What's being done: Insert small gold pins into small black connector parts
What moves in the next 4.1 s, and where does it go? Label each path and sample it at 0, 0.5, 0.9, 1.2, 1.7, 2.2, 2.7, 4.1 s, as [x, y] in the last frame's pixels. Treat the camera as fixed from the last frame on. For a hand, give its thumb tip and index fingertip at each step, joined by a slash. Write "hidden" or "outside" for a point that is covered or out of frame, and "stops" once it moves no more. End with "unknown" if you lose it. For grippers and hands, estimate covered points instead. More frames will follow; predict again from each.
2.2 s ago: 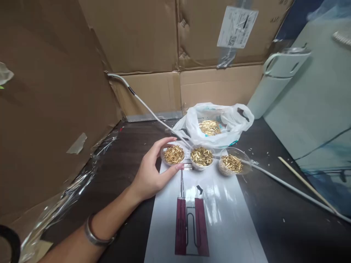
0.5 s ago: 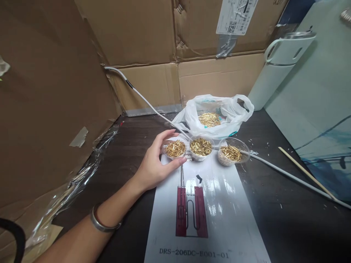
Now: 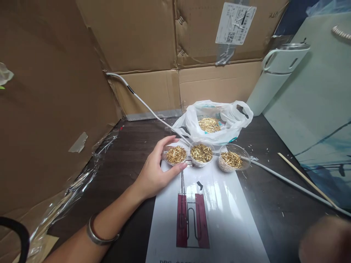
left hand: [184, 163]/[176, 138] [186, 165]/[175, 136] [184, 162]/[174, 135] [180, 170]/[179, 144] [193, 189]/[196, 169] [191, 180]/[196, 181] [193, 177]/[200, 179] [175, 152]/[176, 153]

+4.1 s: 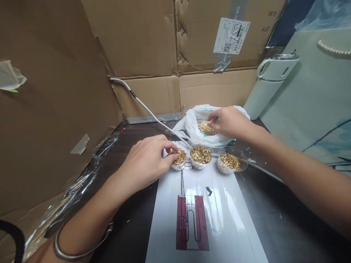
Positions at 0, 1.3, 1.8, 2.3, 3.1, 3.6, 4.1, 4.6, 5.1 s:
short gold pin: hidden hidden [200, 152] [201, 185] hidden hidden hidden [197, 181] hidden
left hand: [175, 154]/[177, 155] [200, 189]/[199, 185] [200, 190]/[197, 186] [200, 192]/[197, 181] [198, 192]/[194, 187] [198, 190]/[203, 189] [198, 188]/[200, 191] [196, 186]/[202, 184] [195, 183]/[198, 189]
right hand: [212, 126]/[209, 126] [204, 152]/[202, 157] [205, 152]/[203, 156] [205, 184]/[204, 193] [201, 187]/[201, 197] [201, 186]/[202, 195] [200, 182]/[201, 191] [199, 178]/[201, 184] [202, 173]/[204, 182]

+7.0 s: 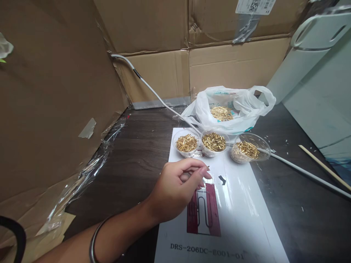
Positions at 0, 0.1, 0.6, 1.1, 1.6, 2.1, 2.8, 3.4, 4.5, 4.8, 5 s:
small black connector: [222, 180] [222, 180] [222, 180] [222, 180] hidden hidden hidden hidden hidden hidden [211, 172]
left hand: [206, 169]/[208, 177] [206, 168]/[208, 177] [206, 170]/[208, 176] [207, 172]/[209, 178] [209, 172]/[212, 178] [207, 173]/[215, 178] [205, 175]/[211, 181] [205, 174]/[211, 178] [205, 173]/[209, 178] [208, 175]/[211, 181] [207, 174]/[211, 181]

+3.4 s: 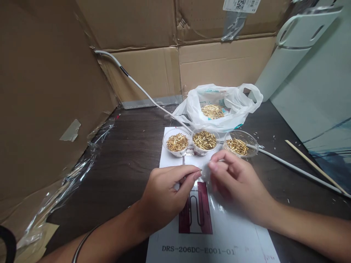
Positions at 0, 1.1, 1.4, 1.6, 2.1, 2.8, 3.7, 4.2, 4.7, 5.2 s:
small black connector: hidden hidden hidden [202, 171] [209, 169] [202, 171] [204, 174] stops
left hand: [196, 174]/[202, 177] [196, 172]/[200, 177] [198, 174]/[202, 181] [198, 174]/[202, 180] [198, 175]/[202, 181] [197, 175]/[201, 181] [200, 179]/[203, 185] [200, 182]/[203, 189] [200, 178]/[203, 183] [200, 178]/[204, 181]
right hand: [207, 166]/[211, 174] [205, 172]/[206, 178] [205, 169]/[200, 172] [204, 170]/[198, 174] [210, 167]/[207, 174] [204, 172]/[200, 176] [206, 174]/[216, 191] [206, 175]/[220, 191] [204, 176]/[219, 190] [206, 173]/[216, 189]

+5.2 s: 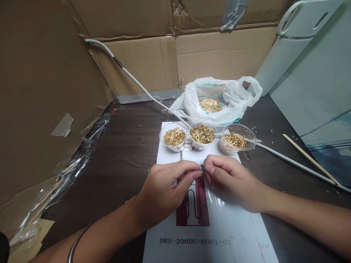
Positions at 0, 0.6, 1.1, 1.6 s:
small black connector: [203, 168] [202, 160] [202, 162] [205, 156]
left hand: [197, 172]/[201, 175] [193, 160]/[188, 177] [198, 165]/[204, 165] [203, 151]/[200, 173]
right hand: [203, 166]/[213, 182] [204, 158]/[212, 174] [203, 160]/[211, 175] [205, 155]/[216, 170]

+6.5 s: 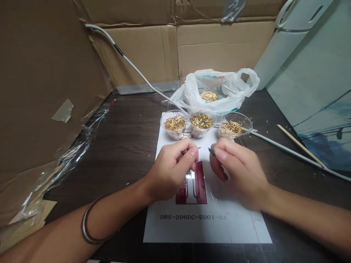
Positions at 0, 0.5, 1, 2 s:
small black connector: [212, 152] [203, 147] stops
right hand: [211, 145]/[221, 165] [203, 145]/[214, 159] stops

